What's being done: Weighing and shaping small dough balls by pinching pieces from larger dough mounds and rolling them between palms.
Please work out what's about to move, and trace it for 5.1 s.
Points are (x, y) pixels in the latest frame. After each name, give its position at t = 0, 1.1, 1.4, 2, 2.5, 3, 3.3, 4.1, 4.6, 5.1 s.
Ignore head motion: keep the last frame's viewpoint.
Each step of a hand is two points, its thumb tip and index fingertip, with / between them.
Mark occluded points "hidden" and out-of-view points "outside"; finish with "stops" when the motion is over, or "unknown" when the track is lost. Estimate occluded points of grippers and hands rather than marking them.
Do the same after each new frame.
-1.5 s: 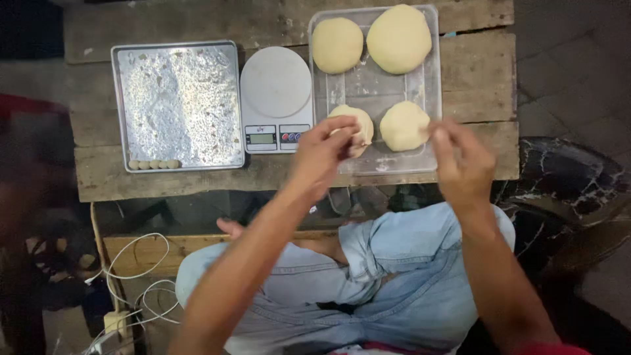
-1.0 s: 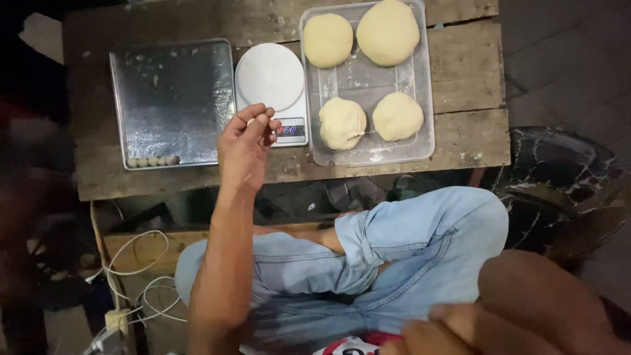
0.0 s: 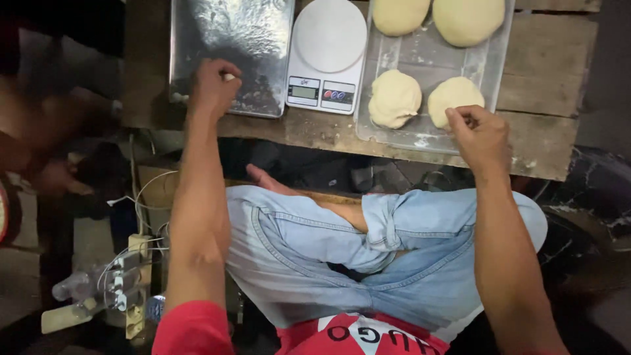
small dough ball: (229, 77) (267, 102) (277, 109) stops
small dough ball: hidden hidden hidden (412, 114) (421, 106) (416, 116) (427, 86) hidden hidden (333, 47)
left hand: (236, 84)/(237, 76) (330, 92)/(328, 73) (384, 127)/(399, 90) (393, 113)/(411, 87) (381, 127)/(409, 88) (402, 116)/(412, 101) (406, 116)/(406, 72) (354, 54)/(345, 32) (326, 42)/(327, 23) (331, 43)/(316, 37)
right hand: (449, 114)/(452, 116) (420, 112)/(436, 102) (406, 111)/(417, 100) (411, 114)/(415, 107) (419, 116)/(422, 94) (412, 121)/(416, 111) (437, 100)/(436, 82) (446, 91)/(439, 68) (442, 90)/(425, 78) (433, 89)/(427, 80)

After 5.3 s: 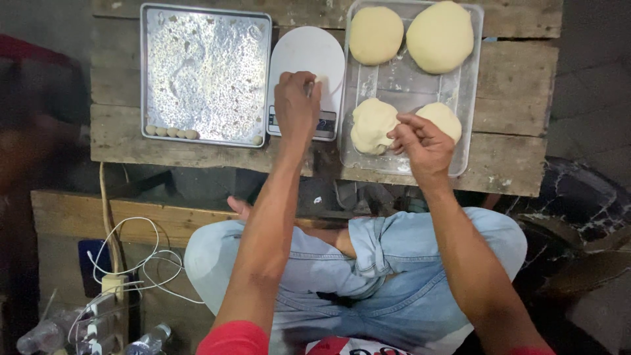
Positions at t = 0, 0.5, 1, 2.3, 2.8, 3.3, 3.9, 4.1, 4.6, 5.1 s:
small dough ball: (320, 84) (372, 141) (380, 131) (381, 128) (378, 125) (381, 127) (381, 141) hidden hidden hidden
left hand: (315, 82)/(311, 76) (369, 145)/(369, 138) (376, 129)/(374, 127) (375, 126)/(375, 124) (384, 128)/(379, 122) (388, 134)/(385, 116) (387, 146)/(398, 125) (397, 134)/(415, 138) (373, 176)/(365, 126) (378, 166)/(375, 132)
right hand: (400, 127)/(401, 115) (378, 144)/(379, 131) (386, 135)/(386, 128) (382, 134)/(387, 126) (379, 138)/(383, 122) (389, 130)/(390, 123) (390, 132)/(391, 121) (392, 154)/(398, 109) (326, 177)/(334, 113) (339, 180)/(347, 121)

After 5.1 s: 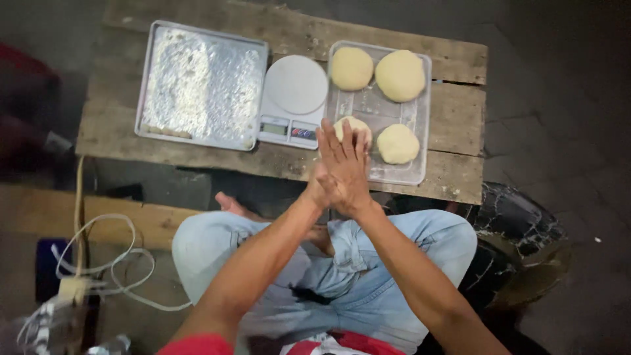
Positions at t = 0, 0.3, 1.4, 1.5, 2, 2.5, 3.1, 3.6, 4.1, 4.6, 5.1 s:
small dough ball: hidden hidden hidden hidden (217, 109) (230, 124) (241, 139) stops
left hand: (355, 162)/(352, 138) (358, 167)/(358, 149) (353, 156)/(362, 160) (348, 163)/(355, 166) (228, 115)/(228, 110) (236, 131)/(240, 127) (242, 139)/(242, 131) (314, 146)/(320, 125) (350, 160)/(357, 135) (348, 162)/(365, 139) (349, 165)/(363, 136)
right hand: (326, 162)/(334, 116) (326, 160)/(330, 124) (332, 173)/(338, 120) (348, 188)/(355, 128) (424, 149)/(410, 146) (421, 144)/(405, 146) (418, 143)/(407, 145) (360, 155)/(374, 141) (365, 150)/(368, 141) (364, 151)/(370, 144) (366, 144)/(370, 143)

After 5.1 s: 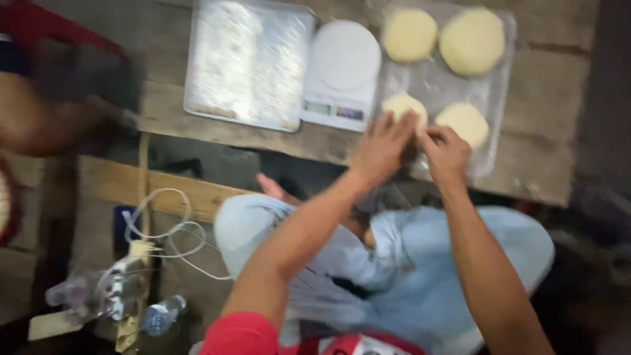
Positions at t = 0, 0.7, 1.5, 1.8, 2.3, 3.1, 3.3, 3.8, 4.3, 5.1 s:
small dough piece: hidden hidden hidden hidden hidden (431, 164) (430, 144) (415, 153) (389, 150) (350, 58)
left hand: (396, 155)/(415, 123) (387, 157)/(416, 130) (389, 158)/(422, 132) (390, 150)/(419, 130) (391, 153)/(415, 131) (397, 155)/(415, 126) (393, 152)/(422, 122) (423, 158)/(420, 131) (386, 150)/(391, 138) (347, 65)/(343, 57)
right hand: (418, 131)/(423, 130) (416, 137)/(421, 132) (418, 140)/(423, 131) (418, 140)/(422, 134) (417, 139)/(420, 132) (435, 159)/(438, 153) (452, 144)/(443, 137) (467, 149)/(451, 134) (407, 166)/(426, 128) (482, 119)/(497, 113)

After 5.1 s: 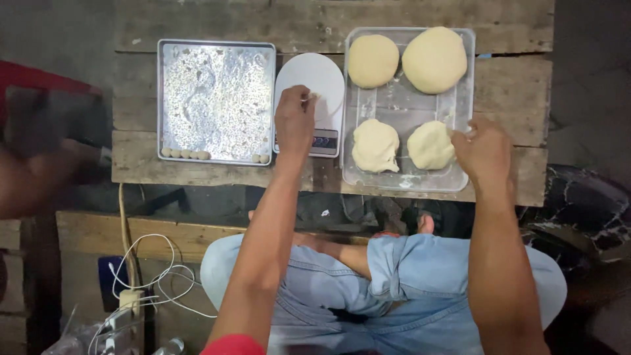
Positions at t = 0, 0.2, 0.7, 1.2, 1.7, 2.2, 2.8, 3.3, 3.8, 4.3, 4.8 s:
small dough piece: (312, 96) (311, 96) (309, 97) (309, 97) (309, 97) (309, 97) (309, 97) (309, 97) (315, 93) (374, 150) (379, 141)
left hand: (311, 98)/(306, 91) (313, 94)/(311, 92) (348, 174)/(339, 156) (355, 180)/(348, 168) (322, 162)/(315, 147) (313, 153)/(309, 145) (265, 151)/(266, 153) (267, 140)/(267, 140) (311, 95)/(306, 91) (373, 153)/(372, 148) (377, 136)/(373, 137)
right hand: (454, 134)/(468, 125) (454, 141)/(470, 133) (485, 144)/(489, 148) (470, 152)/(469, 155) (471, 146)/(467, 153) (471, 147)/(467, 144) (471, 143)/(470, 153) (466, 139)/(469, 143) (420, 151)/(430, 137) (379, 151)/(380, 141) (389, 147)/(389, 137)

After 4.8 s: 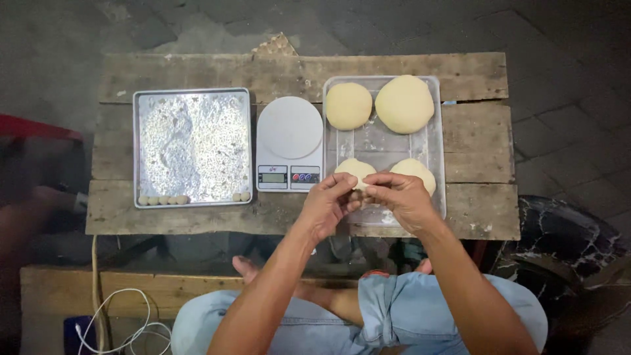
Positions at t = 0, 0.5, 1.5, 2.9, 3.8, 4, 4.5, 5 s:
left hand: (356, 179)/(354, 179) (369, 178)/(367, 182) (358, 180)/(359, 180) (359, 173)/(362, 181) (354, 169)/(361, 183) (360, 177)/(359, 177) (355, 174)/(355, 181) (359, 177)/(355, 168)

